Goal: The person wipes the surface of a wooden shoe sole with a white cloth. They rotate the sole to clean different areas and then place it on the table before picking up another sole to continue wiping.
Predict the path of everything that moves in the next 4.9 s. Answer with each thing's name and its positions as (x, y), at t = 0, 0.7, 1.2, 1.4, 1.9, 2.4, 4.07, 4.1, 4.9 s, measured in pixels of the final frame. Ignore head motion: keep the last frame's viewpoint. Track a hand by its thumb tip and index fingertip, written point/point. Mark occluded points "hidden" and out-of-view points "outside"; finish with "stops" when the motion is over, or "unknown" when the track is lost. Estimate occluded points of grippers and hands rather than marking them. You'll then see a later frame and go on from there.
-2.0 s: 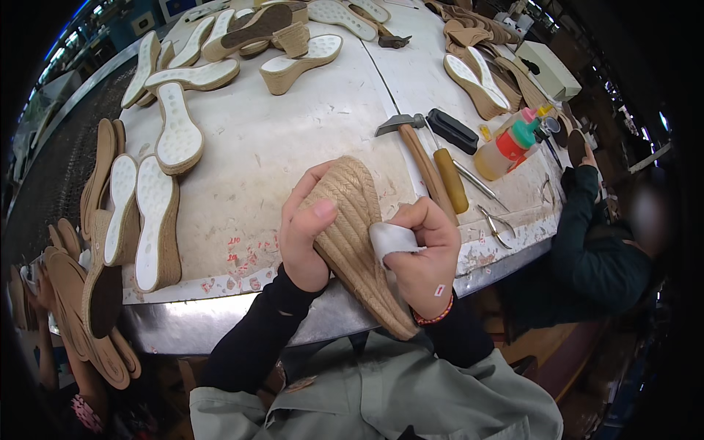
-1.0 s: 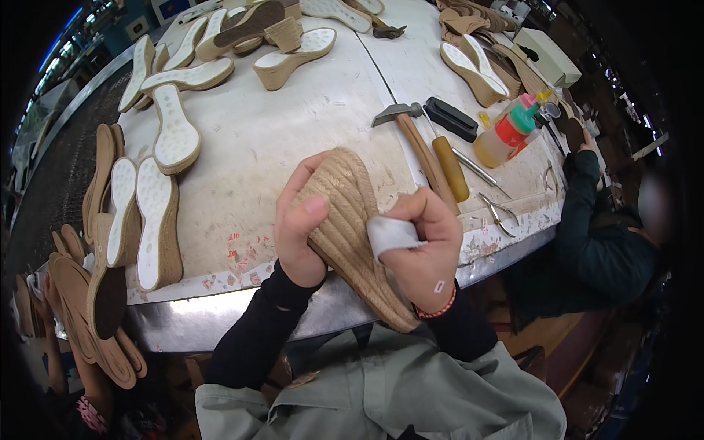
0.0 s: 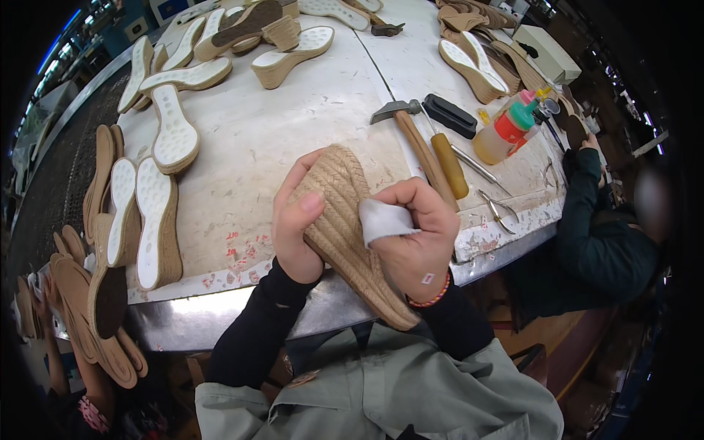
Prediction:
white cloth: (385, 220) (386, 226) (390, 225) (384, 211) (392, 217) (392, 222) (392, 223) (396, 229) (386, 202)
left hand: (307, 193)/(338, 151) (309, 195)/(340, 156) (308, 192)/(339, 154) (309, 195)/(341, 155) (315, 195)/(344, 157) (316, 193)/(344, 158) (321, 203)/(341, 163) (320, 202)/(340, 162) (322, 198)/(341, 160)
right hand: (370, 227)/(376, 208) (366, 228)/(384, 215) (367, 222)/(383, 214) (358, 223)/(381, 207) (375, 224)/(383, 205) (372, 222)/(381, 206) (380, 232)/(380, 207) (380, 234)/(380, 211) (367, 213)/(382, 201)

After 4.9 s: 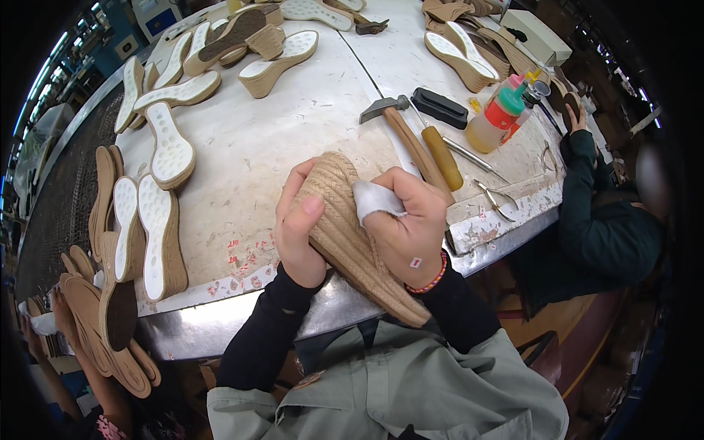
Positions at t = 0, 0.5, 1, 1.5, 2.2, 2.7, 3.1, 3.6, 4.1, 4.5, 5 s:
jute wedge shoe sole with white top: (351, 239) (351, 242) (348, 241) (349, 240) (349, 245) (347, 253) (339, 243) (400, 230) (540, 179) (528, 171) (531, 172)
white cloth: (376, 200) (386, 217) (382, 220) (404, 205) (374, 180) (377, 181) (448, 270) (467, 308) (539, 263) (526, 250) (504, 244)
left hand: (311, 201)/(330, 163) (309, 197)/(335, 162) (306, 195)/(332, 162) (299, 192)/(330, 158) (303, 190)/(334, 162) (302, 194)/(342, 168) (276, 179)/(325, 158) (277, 172)/(310, 148) (351, 185)/(344, 165) (304, 122)/(281, 90) (265, 103)/(259, 90)
right hand: (358, 212)/(372, 199) (371, 223)/(376, 209) (363, 219)/(376, 210) (393, 192)/(382, 184) (369, 179)/(371, 179) (372, 184)/(372, 181) (441, 259)/(427, 215) (485, 305)/(476, 268) (546, 244)/(555, 220) (530, 245)/(536, 222) (541, 158)/(538, 144)

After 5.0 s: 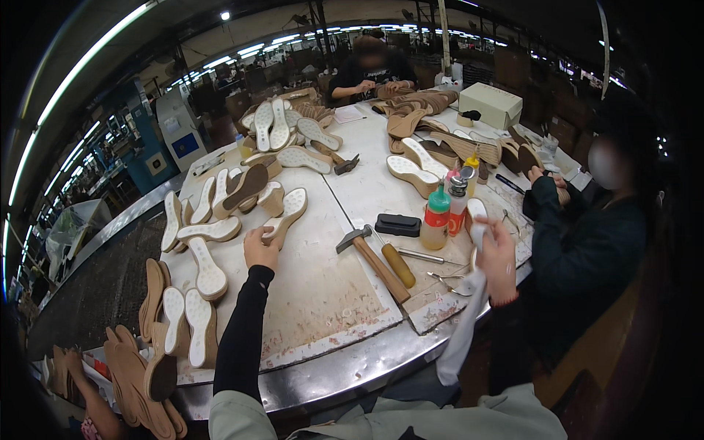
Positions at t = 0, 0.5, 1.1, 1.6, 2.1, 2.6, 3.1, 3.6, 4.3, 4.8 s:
white cloth: (466, 313) (477, 279) (482, 277) (485, 262) (342, 314) (339, 327) stops
jute wedge shoe sole with white top: (285, 217) (297, 283) (310, 296) (308, 321) (318, 326) stops
left hand: (276, 241)/(270, 231) (291, 321)/(283, 320) (301, 247)/(282, 238) (284, 273)/(271, 253) (308, 278)/(288, 257) (312, 281)/(290, 258) stops
right hand: (479, 232)/(475, 221) (464, 171)/(485, 170) (465, 172)/(477, 169) (489, 161)/(499, 160) (331, 322)/(334, 310) (332, 333)/(331, 321) stops

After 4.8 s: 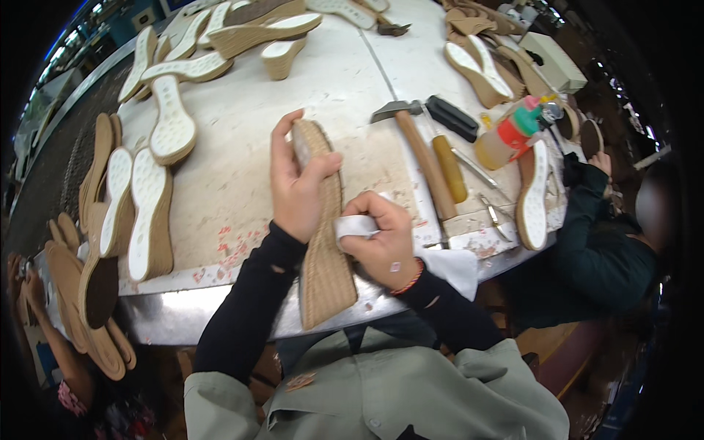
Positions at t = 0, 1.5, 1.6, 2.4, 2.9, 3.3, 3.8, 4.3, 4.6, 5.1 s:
white cloth: (356, 227) (371, 217) (371, 215) (371, 212) (371, 214) (369, 209) (368, 212) (351, 221) (349, 222) (375, 204)
jute wedge shoe sole with white top: (324, 227) (340, 226) (341, 225) (342, 224) (344, 220) (343, 222) (338, 229) (322, 228) stops
left hand: (334, 158)/(306, 113) (349, 152)/(311, 112) (350, 152)/(313, 112) (350, 152)/(313, 111) (351, 151)/(312, 111) (352, 152)/(310, 111) (348, 151)/(306, 110) (328, 160)/(297, 117) (329, 159)/(297, 114) (314, 156)/(293, 116)
right hand: (344, 236)/(348, 221) (368, 218)/(370, 211) (366, 214)/(368, 208) (366, 213)/(370, 208) (368, 213)/(371, 210) (370, 212)/(373, 207) (364, 218)/(368, 209) (333, 227)/(346, 218) (335, 230)/(347, 219) (366, 195)/(368, 194)

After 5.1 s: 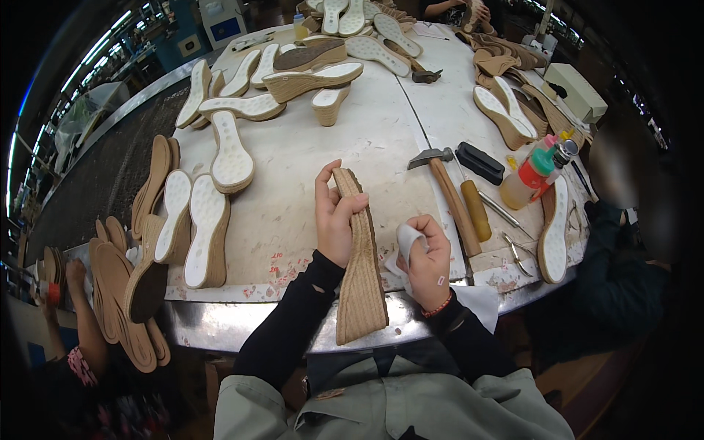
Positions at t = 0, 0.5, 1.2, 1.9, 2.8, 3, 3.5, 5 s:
white cloth: (408, 242) (367, 254) (416, 219) (417, 225) (423, 232) (421, 226) (418, 198) (370, 239)
jute wedge shoe sole with white top: (360, 258) (347, 265) (374, 252) (376, 251) (377, 251) (380, 251) (385, 229) (349, 246)
left hand: (358, 199)/(340, 163) (345, 201)/(324, 167) (377, 199)/(338, 164) (384, 203)/(343, 167) (381, 204)/(341, 169) (382, 202)/(341, 164) (385, 184)/(348, 150) (347, 179)/(331, 161)
right hand: (401, 234)/(402, 233) (358, 251)/(371, 236) (406, 214)/(405, 210) (403, 217)/(402, 216) (410, 225)/(404, 233) (407, 216)/(403, 224) (409, 198)/(407, 193) (355, 246)/(365, 197)

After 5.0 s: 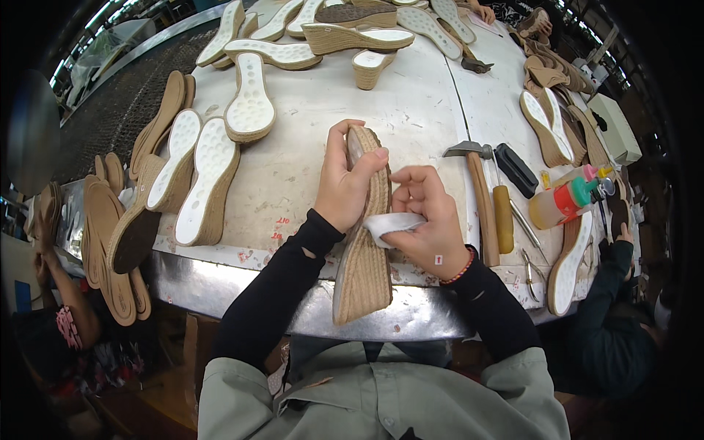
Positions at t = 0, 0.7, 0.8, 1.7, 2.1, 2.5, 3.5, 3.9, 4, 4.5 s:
white cloth: (392, 224) (390, 232) (386, 237) (391, 229) (390, 225) (395, 217) (407, 239) (403, 240) stops
left hand: (381, 152)/(364, 127) (388, 156)/(365, 131) (389, 157)/(366, 132) (387, 152)/(366, 128) (388, 150)/(365, 127) (388, 151)/(365, 126) (377, 239)/(374, 223) (378, 238)/(375, 230) stops
right hand: (373, 228)/(396, 177) (384, 227)/(392, 213) (382, 230)/(387, 217) (385, 222)/(389, 212) (388, 220)/(388, 211) (388, 219)/(392, 208) (390, 246)/(399, 227) (383, 243)/(393, 228) stops

